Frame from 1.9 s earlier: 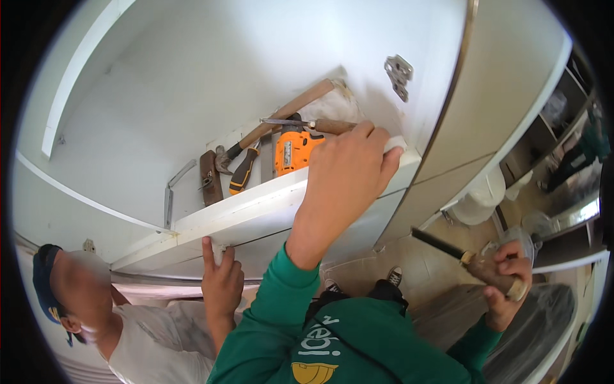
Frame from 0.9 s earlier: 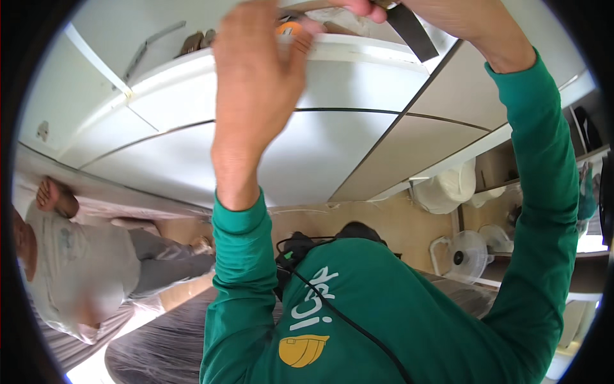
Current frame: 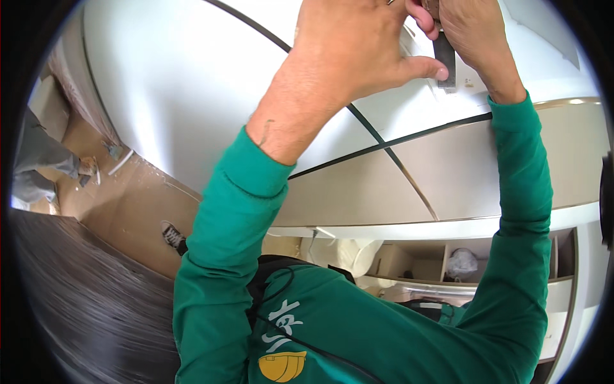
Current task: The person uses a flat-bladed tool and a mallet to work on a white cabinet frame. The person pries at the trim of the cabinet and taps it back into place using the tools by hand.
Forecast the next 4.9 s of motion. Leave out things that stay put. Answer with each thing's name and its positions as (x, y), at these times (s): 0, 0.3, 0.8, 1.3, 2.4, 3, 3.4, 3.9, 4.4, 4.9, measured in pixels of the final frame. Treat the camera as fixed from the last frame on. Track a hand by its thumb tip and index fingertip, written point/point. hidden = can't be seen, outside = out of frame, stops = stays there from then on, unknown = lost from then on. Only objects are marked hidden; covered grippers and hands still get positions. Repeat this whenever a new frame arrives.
wooden-handled flat chisel: (439, 34) (446, 26) (449, 20) (450, 23) (444, 26) (454, 27) (462, 34) (457, 39) (462, 40) (466, 46)
left hand: (441, 66)/(397, 12) (432, 54)/(387, 13) (444, 61)/(395, 22) (444, 60)/(394, 19) (443, 68)/(400, 22) (439, 86)/(408, 73) (445, 72)/(406, 66) (443, 76)/(410, 68) (450, 79)/(417, 69) (448, 73)/(412, 65)

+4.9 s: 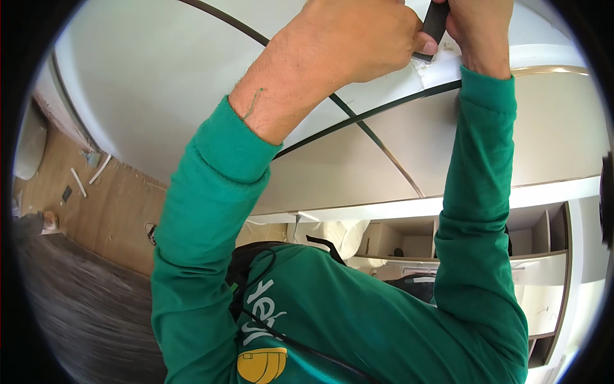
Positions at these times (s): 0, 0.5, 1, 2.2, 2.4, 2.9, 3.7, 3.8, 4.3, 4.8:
wooden-handled flat chisel: (439, 7) (437, 5) (445, 11) (513, 174) (515, 196) (543, 72) outside outside outside (402, 10)
left hand: (420, 38)/(380, 32) (423, 43)/(386, 35) (432, 45)/(389, 34) (389, 92)/(394, 57) (383, 153)/(395, 110) (392, 75)/(390, 36) unknown

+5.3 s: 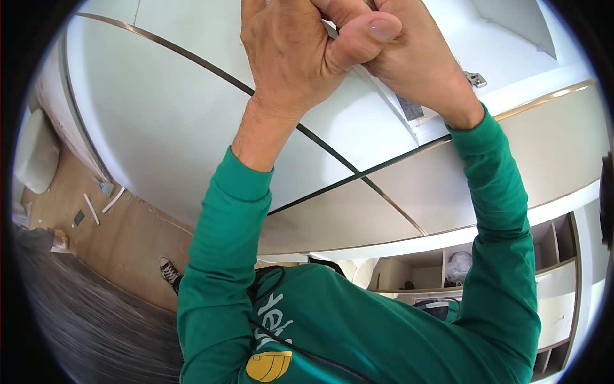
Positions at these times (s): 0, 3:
wooden-handled flat chisel: (401, 94) (468, 238)
left hand: (403, 38)/outside (390, 135)/(388, 118)
right hand: (321, 4)/(334, 6) (496, 266)/(502, 268)

